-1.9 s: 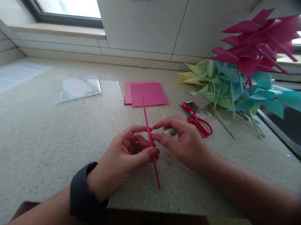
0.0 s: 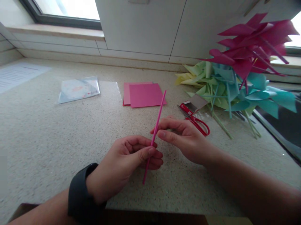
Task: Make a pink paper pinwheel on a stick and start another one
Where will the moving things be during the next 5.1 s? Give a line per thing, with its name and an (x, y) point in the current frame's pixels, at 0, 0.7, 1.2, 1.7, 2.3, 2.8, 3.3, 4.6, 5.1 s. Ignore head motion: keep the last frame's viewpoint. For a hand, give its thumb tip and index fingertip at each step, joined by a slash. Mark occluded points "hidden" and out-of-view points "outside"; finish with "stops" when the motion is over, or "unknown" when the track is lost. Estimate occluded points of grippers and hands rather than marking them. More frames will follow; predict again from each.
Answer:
pink rolled paper stick: (154, 137) (154, 140) (155, 143) (159, 134) (159, 135) (158, 138) (157, 138) (150, 143) (151, 155)
small clear tape roll: hidden hidden hidden hidden hidden hidden hidden (159, 137) (157, 144)
left hand: (159, 149)/(156, 149) (156, 148)/(161, 151) (156, 150)/(162, 154) (156, 148)/(154, 153) (154, 147)/(159, 154) (155, 148)/(163, 160) (159, 153)/(158, 149) (154, 146)/(151, 148) (158, 150)/(157, 155)
right hand: (156, 133)/(153, 136) (154, 134)/(152, 140) (155, 138)/(150, 142) (157, 137)/(153, 139) (159, 136)/(149, 135) (158, 138)/(152, 139) (156, 141)/(152, 141) (150, 146)/(149, 141) (159, 151)/(146, 142)

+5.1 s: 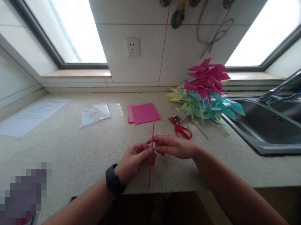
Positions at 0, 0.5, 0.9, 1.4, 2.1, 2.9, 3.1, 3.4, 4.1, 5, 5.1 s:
pink rolled paper stick: (151, 153) (149, 151) (150, 151) (150, 151) (149, 151) (149, 149) (149, 147) (149, 146) (146, 142) (144, 143) (143, 144)
red-handled scissors: (180, 128) (180, 128) (180, 129) (186, 147) (166, 182) (165, 181) (164, 180) (163, 179) (158, 176) (155, 170) (156, 169)
left hand: (155, 149)/(155, 153) (152, 147)/(153, 150) (152, 147)/(152, 151) (152, 147)/(153, 149) (150, 147)/(150, 147) (151, 147)/(151, 150) (151, 147)/(151, 148) (150, 147)/(151, 145) (147, 146)/(148, 142) (146, 144)/(147, 142) (145, 143)/(146, 142)
right hand: (156, 150)/(148, 146) (157, 151)/(153, 148) (178, 128)/(180, 129) (183, 151)/(182, 154) (166, 185)/(164, 190) (163, 179)/(161, 188) (162, 178)/(160, 186) (162, 177)/(161, 187) (157, 173)/(156, 184) (151, 166)/(152, 175) (151, 164)/(153, 174)

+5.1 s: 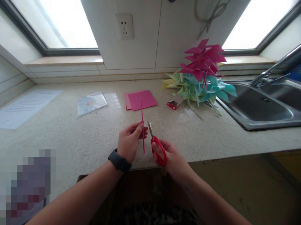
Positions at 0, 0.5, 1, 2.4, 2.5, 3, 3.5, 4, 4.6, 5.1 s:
pink rolled paper stick: (142, 126) (145, 128) (150, 132) (159, 136) (160, 137) (160, 137) (175, 99) (141, 114) (144, 115) (144, 115)
small clear tape roll: (150, 125) (150, 125) (150, 125) (150, 125) (150, 125) (150, 125) (150, 125) (150, 125) (154, 126) (176, 131)
red-handled scissors: (156, 144) (172, 130) (176, 129) (178, 129) (178, 129) (178, 129) (178, 129) hidden hidden (174, 128)
left hand: (145, 124)/(145, 124) (145, 126)/(145, 125) (150, 130)/(150, 127) (162, 142)/(160, 133) (162, 143)/(160, 132) (162, 143)/(160, 126) (154, 134)/(160, 143) (165, 152)/(168, 159) stops
right hand: (152, 141)/(153, 151) (173, 133)/(174, 133) (178, 129)/(180, 131) (160, 135)/(158, 137) (158, 136)/(157, 139) (158, 138)/(157, 143) (169, 106)/(168, 107) (142, 114)/(142, 109) (152, 129)/(152, 120) (174, 133)/(173, 128)

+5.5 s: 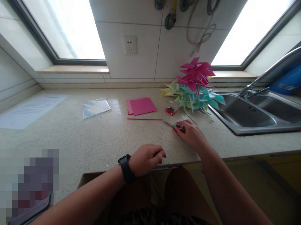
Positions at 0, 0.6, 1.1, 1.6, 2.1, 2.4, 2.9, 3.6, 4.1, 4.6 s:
small clear tape roll: (179, 126) (174, 118) (168, 117) (163, 116) (158, 115) stops
red-handled scissors: (176, 128) (180, 126) (183, 125) stops
magenta square paper sheet: (143, 106) (143, 106) (143, 106) (142, 106) (146, 102) (163, 133) (170, 154) (162, 146) (160, 144) (159, 145)
left hand: (163, 154)/(166, 159) (164, 154)/(166, 160) (164, 154)/(166, 160) (164, 154)/(166, 159) (163, 153)/(166, 159) (165, 164)/(164, 168) (161, 155)/(166, 144) (154, 152)/(159, 142) (153, 140)/(156, 137) (156, 148)/(157, 137)
right hand: (177, 128)/(176, 125) (171, 121)/(170, 114) (155, 113)/(156, 108) (143, 113)/(143, 108) (163, 103)/(159, 103) (179, 145)/(172, 141) (184, 169)/(176, 164) (176, 151)/(175, 146) (169, 140)/(167, 140) (166, 142)/(165, 137)

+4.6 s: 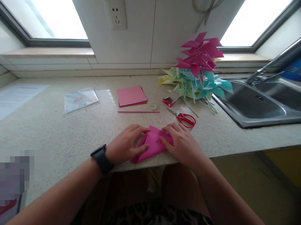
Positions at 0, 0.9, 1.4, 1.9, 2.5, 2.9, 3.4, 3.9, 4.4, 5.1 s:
magenta square paper sheet: (152, 143) (153, 152) (157, 154) (173, 128) (149, 145) (146, 131) (148, 131) (146, 130) stops
left hand: (149, 146)/(151, 133) (153, 150)/(150, 133) (151, 146)/(151, 132) (130, 116)/(144, 131) (149, 139)/(149, 134) (145, 137)/(146, 125) (143, 139)/(146, 129) (142, 130)/(145, 131) (142, 130)/(142, 124) (141, 129)/(142, 122)
right hand: (161, 138)/(161, 132) (162, 147)/(165, 134) (170, 147)/(173, 145) (193, 140)/(198, 140) (169, 145)/(170, 144) (157, 130)/(161, 133) (150, 121)/(153, 121) (147, 122)/(151, 125) (147, 126)/(148, 122) (147, 126)/(147, 123)

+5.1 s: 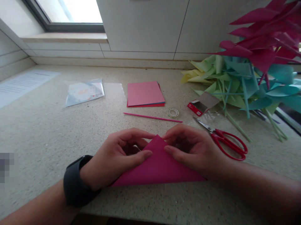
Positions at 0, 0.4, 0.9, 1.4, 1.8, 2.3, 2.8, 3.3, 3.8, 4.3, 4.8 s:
magenta square paper sheet: (158, 165) (159, 164) (159, 165) (159, 165) (160, 165) (160, 167) (158, 172) (156, 176) (156, 177) (158, 163) (158, 148)
left hand: (153, 154)/(156, 139) (153, 153)/(156, 140) (153, 153)/(157, 140) (152, 154)/(157, 140) (152, 154)/(158, 141) (152, 156)/(157, 143) (154, 150)/(155, 148) (154, 151)/(153, 157) (155, 153)/(156, 160) (148, 142)/(145, 152) (140, 134)/(142, 147)
right hand: (164, 149)/(164, 142) (164, 148)/(165, 142) (165, 149)/(164, 143) (166, 149)/(165, 143) (166, 150)/(165, 142) (166, 150)/(163, 142) (164, 156)/(161, 149) (164, 159)/(160, 152) (163, 160)/(158, 152) (189, 115)/(177, 122) (170, 151)/(160, 140)

